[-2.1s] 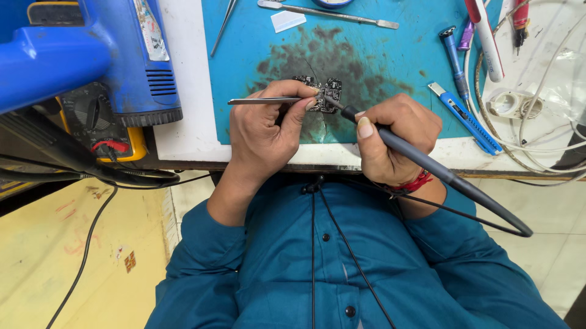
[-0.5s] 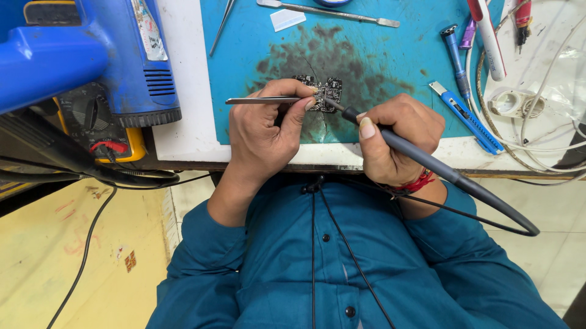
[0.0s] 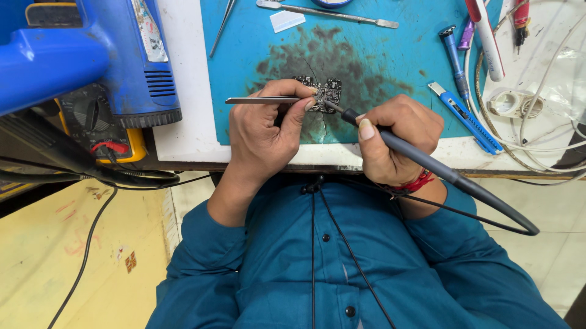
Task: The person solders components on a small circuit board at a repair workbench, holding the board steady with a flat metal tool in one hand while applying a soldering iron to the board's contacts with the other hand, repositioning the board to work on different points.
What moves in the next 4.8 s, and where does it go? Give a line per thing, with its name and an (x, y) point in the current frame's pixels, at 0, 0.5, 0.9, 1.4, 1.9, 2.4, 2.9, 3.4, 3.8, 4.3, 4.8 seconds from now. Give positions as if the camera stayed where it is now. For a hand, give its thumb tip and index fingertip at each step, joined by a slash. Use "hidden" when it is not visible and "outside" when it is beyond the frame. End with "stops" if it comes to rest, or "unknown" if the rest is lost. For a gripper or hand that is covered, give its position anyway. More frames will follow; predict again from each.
grey soldering iron: (413, 154) (415, 155) (413, 143) (417, 132) (416, 148) (414, 149) (416, 150) (415, 147) stops
right hand: (365, 119)/(370, 122) (367, 119)/(372, 123) (377, 109)/(390, 98) (381, 116)/(394, 96) (369, 119)/(377, 121) (366, 117)/(373, 123) (368, 118)/(375, 124) (367, 117)/(375, 121) (365, 116)/(374, 121) (365, 112)/(372, 118) (365, 111)/(372, 117)

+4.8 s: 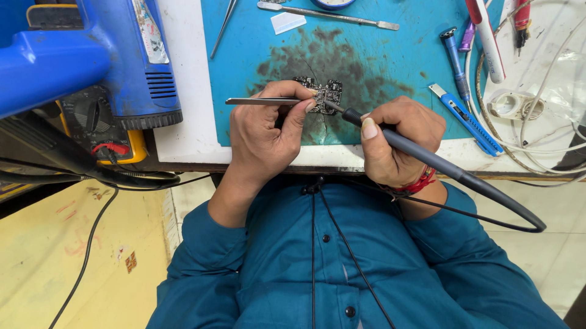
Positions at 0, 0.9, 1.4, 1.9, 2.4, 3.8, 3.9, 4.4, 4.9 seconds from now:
grey soldering iron: (415, 152) (418, 153) (413, 151) (412, 150) (414, 150) (353, 127) (351, 129) (400, 143) (407, 169)
right hand: (367, 118)/(374, 123) (370, 119)/(377, 124) (367, 116)/(374, 122) (366, 116)/(373, 122) (367, 115)/(374, 121) (332, 127)/(338, 86) (325, 125)/(332, 84) (370, 112)/(386, 91) (360, 136)/(363, 135)

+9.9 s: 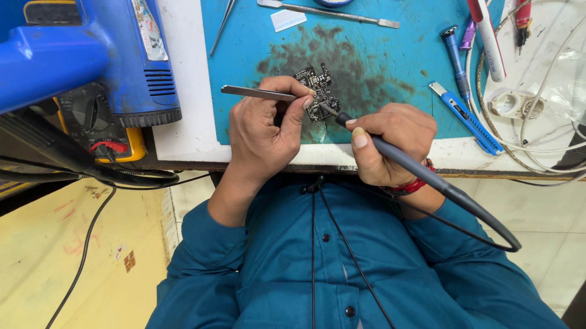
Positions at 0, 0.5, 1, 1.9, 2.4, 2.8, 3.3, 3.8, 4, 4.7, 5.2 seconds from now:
right hand: (355, 129)/(360, 128) (353, 128)/(359, 127) (355, 131)/(359, 130) (353, 130)/(357, 129) (352, 129)/(354, 128) (352, 129)/(355, 128) (353, 129)/(355, 128) (355, 127)/(360, 127) (357, 130)/(362, 131) (356, 127)/(361, 127) (366, 121)/(368, 117)

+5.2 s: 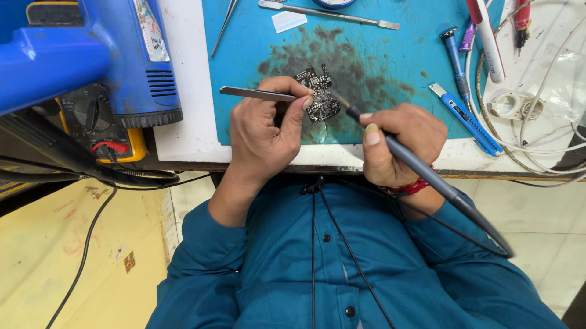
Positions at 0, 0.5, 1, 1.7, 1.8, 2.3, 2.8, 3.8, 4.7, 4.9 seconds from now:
grey soldering iron: (412, 162) (343, 151) (443, 203) (387, 159) (392, 165) (424, 118) (415, 117) (415, 123) (420, 106) (423, 123)
flat metal tweezers: (264, 95) (226, 122) (251, 155) (251, 116) (241, 115) (239, 57) (258, 55) (258, 59) (263, 67) (267, 66)
small black circuit board: (319, 94) (309, 116) (330, 156) (330, 122) (321, 121) (314, 72) (315, 57) (316, 62) (323, 68) (325, 69)
left hand: (309, 95)/(305, 92) (279, 115)/(268, 105) (304, 152)/(293, 144) (308, 110)/(298, 98) (298, 110)/(289, 101) (293, 51)/(288, 47) (304, 51)/(295, 50) (306, 55)/(297, 54) (312, 63)/(303, 62) (314, 64)/(305, 63)
right hand: (368, 122)/(369, 118) (319, 139)/(323, 104) (398, 157)/(400, 159) (352, 132)/(361, 93) (348, 126)/(363, 83) (368, 75)/(379, 67) (357, 83)/(366, 81) (355, 89)/(365, 84) (365, 72)/(386, 51) (368, 84)/(376, 85)

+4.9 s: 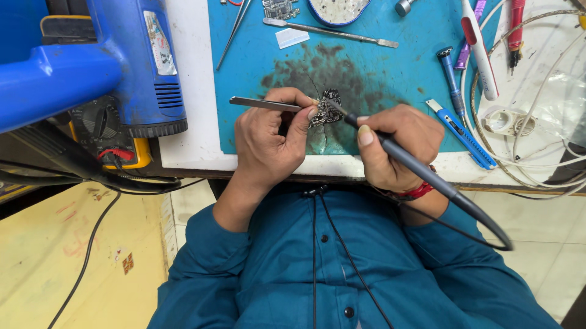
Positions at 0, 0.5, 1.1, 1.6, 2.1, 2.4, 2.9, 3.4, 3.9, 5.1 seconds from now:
grey soldering iron: (409, 161) (408, 163) (408, 165) (410, 166) (410, 166) (408, 164) (406, 162) (411, 167) (403, 141) (409, 159)
right hand: (362, 124)/(369, 125) (356, 126)/(363, 130) (355, 126)/(365, 130) (358, 128)/(366, 133) (356, 128)/(366, 132) (357, 124)/(365, 129) (356, 123)/(364, 128) (360, 128)/(370, 132) (367, 110)/(396, 101) (361, 124)/(368, 127)

